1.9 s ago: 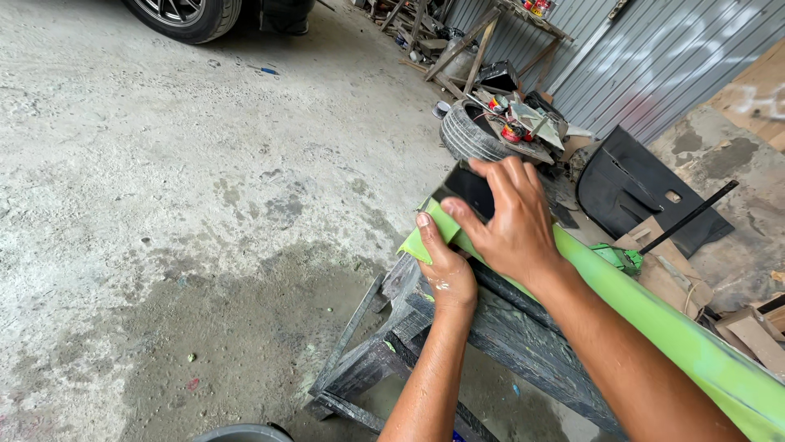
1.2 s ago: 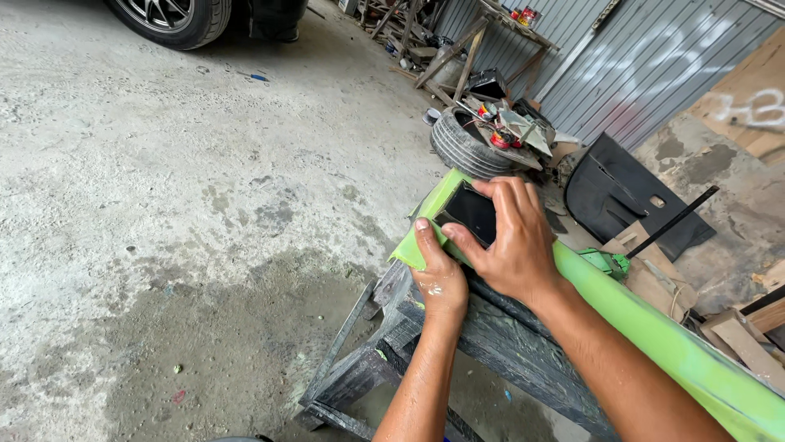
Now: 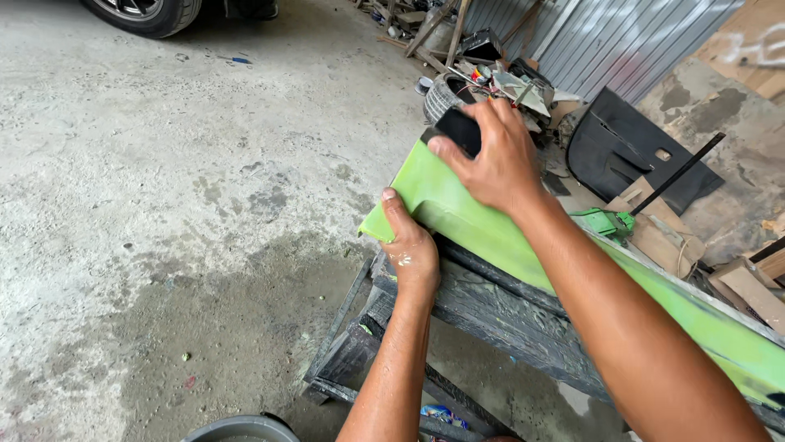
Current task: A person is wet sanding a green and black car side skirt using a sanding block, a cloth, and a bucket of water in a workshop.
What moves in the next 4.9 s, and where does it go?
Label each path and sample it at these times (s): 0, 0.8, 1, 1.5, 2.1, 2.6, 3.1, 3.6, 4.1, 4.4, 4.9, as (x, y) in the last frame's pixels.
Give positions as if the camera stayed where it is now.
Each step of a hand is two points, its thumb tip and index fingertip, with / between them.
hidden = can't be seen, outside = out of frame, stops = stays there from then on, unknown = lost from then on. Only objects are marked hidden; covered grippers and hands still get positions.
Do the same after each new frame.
black sanding block: (456, 133) (479, 203) (475, 143) (493, 206) (493, 148) (510, 223) (514, 162) (534, 221) (528, 176) (547, 230) (552, 224)
green and black car side skirt: (601, 268) (613, 270) (620, 277) (616, 272) (629, 274) (621, 277) (635, 278) (641, 289) (674, 298) (648, 295) (650, 295)
left hand: (391, 189)/(407, 199) (389, 184)/(403, 198) (393, 175)/(405, 190) (384, 181)/(395, 195) (389, 185)/(400, 198) (385, 186)/(395, 198) (387, 184)/(396, 197) (386, 182)/(392, 196) (380, 180)/(387, 192) (382, 183)/(386, 195) (390, 180)/(397, 195)
right hand: (434, 145)/(464, 113) (456, 219)/(483, 176) (454, 156)/(481, 125) (467, 222)/(494, 182) (472, 158)/(498, 128) (486, 239)/(513, 198) (491, 174)/(517, 146) (511, 235)/(535, 199) (510, 186)/(527, 155) (524, 247)/(551, 202) (531, 241)/(557, 202)

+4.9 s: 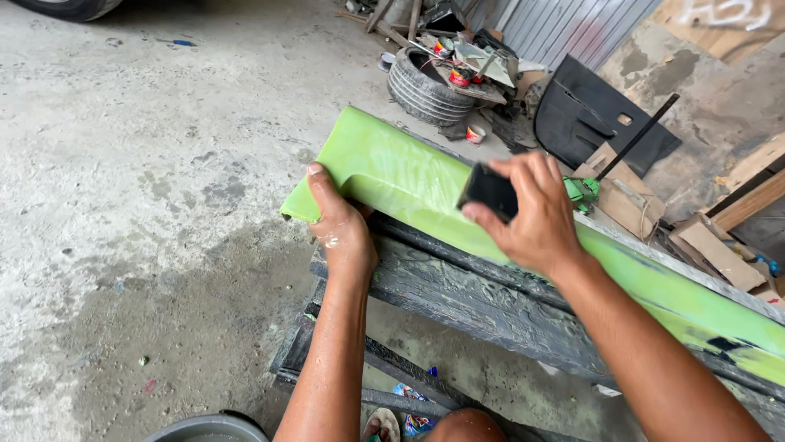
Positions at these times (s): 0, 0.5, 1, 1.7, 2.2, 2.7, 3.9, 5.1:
black sanding block: (489, 193) (476, 143) (467, 197) (448, 192) (436, 171) (408, 118) (362, 157) (395, 104)
green and black car side skirt: (590, 254) (602, 260) (577, 250) (565, 251) (553, 248) (554, 244) (523, 240) (539, 242)
left hand: (315, 163)/(332, 177) (309, 170)/(326, 180) (303, 165)/(323, 178) (311, 164)/(331, 175) (310, 169)/(331, 177) (316, 174)/(338, 185) (325, 169)/(346, 176) (325, 159)/(349, 169)
right hand: (469, 212)/(493, 168) (454, 150)/(474, 126) (443, 217)/(473, 173) (423, 211)/(454, 169) (410, 189)/(441, 151) (382, 136)/(417, 97) (337, 178)/(372, 132) (368, 117)/(406, 91)

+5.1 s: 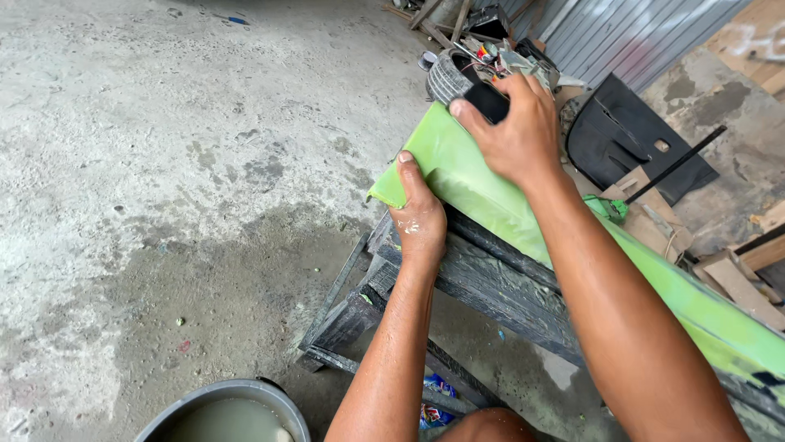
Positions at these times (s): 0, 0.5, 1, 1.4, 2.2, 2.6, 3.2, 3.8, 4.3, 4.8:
black sanding block: (485, 102) (490, 157) (504, 166) (519, 140) (533, 138) (538, 142) (533, 164) (512, 199) (505, 138) (479, 107)
green and black car side skirt: (606, 253) (621, 266) (626, 263) (630, 259) (647, 272) (647, 273) (640, 264) (634, 267) (617, 257) (615, 253)
left hand: (407, 144)/(422, 158) (397, 155)/(410, 171) (401, 150)/(411, 165) (402, 145)/(407, 163) (401, 144)/(398, 165) (396, 152)/(397, 167) (394, 151)/(399, 171) (399, 145)/(405, 165) (404, 150)/(415, 166) (408, 152)/(419, 167)
right hand: (457, 110)/(495, 91) (463, 168)/(502, 137) (477, 178)/(515, 144) (494, 152)/(528, 124) (509, 145)/(543, 123) (512, 155)/(548, 127) (504, 179)/(539, 146) (484, 211)/(525, 177) (477, 150)/(517, 121) (452, 124)/(490, 93)

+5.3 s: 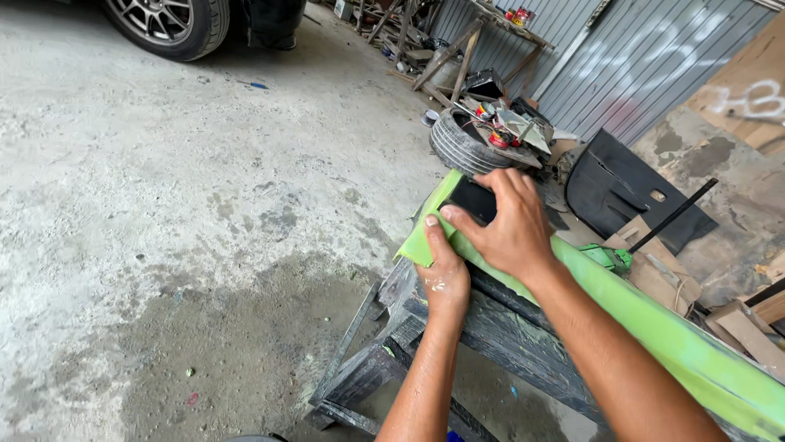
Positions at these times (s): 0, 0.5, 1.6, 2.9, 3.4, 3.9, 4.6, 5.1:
black sanding block: (472, 200) (460, 149) (466, 205) (503, 203) (517, 225) (529, 203) (556, 209) (591, 295)
green and black car side skirt: (604, 293) (609, 298) (600, 305) (626, 316) (625, 317) (648, 326) (679, 335) (694, 356)
left hand: (433, 215)/(443, 223) (433, 209)/(445, 215) (425, 213)/(444, 222) (428, 212)/(438, 225) (436, 209)/(445, 219) (429, 209)/(436, 219) (420, 208)/(421, 220) (421, 214)/(416, 225)
right hand: (447, 214)/(478, 185) (435, 156)/(468, 140) (441, 216)/(474, 191) (478, 209)/(511, 188) (491, 235)/(523, 210) (505, 212)/(541, 191) (534, 216)/(562, 196) (566, 308)/(595, 277)

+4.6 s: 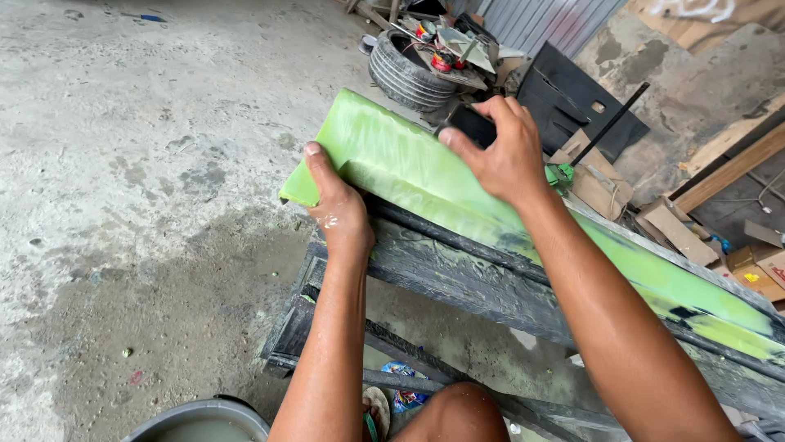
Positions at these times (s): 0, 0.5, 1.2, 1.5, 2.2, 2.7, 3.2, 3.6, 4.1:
black sanding block: (469, 126) (507, 214) (485, 166) (454, 119) (429, 108) (414, 99) (413, 164) (398, 152) (360, 79)
green and black car side skirt: (584, 242) (598, 259) (592, 252) (575, 233) (557, 227) (547, 228) (520, 210) (515, 212) (471, 216)
left hand: (314, 139)/(327, 155) (316, 146)/(323, 161) (314, 150)/(316, 165) (316, 147)/(323, 160) (324, 150)/(335, 165) (319, 148)/(334, 163) (322, 150)/(338, 163) (323, 151)/(341, 165) (331, 148)/(351, 162)
right hand: (445, 136)/(475, 111) (483, 230)/(510, 195) (463, 182)/(488, 153) (433, 127)/(453, 111) (404, 121)/(435, 95) (387, 114)/(418, 81) (387, 185)/(416, 142) (373, 173)/(402, 130) (334, 97)/(370, 66)

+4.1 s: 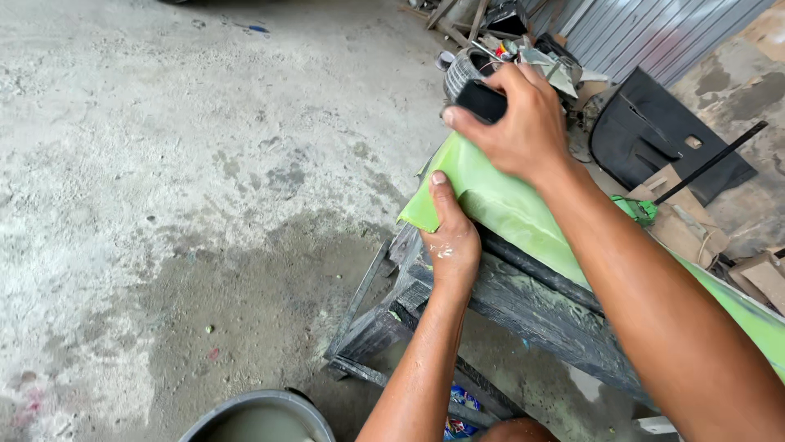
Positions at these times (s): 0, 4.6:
black sanding block: (478, 102) (394, 359)
green and black car side skirt: (583, 252) (697, 280)
left hand: (440, 168)/(455, 182) (530, 251)/(549, 160)
right hand: (450, 118)/(489, 89) (388, 359)/(384, 355)

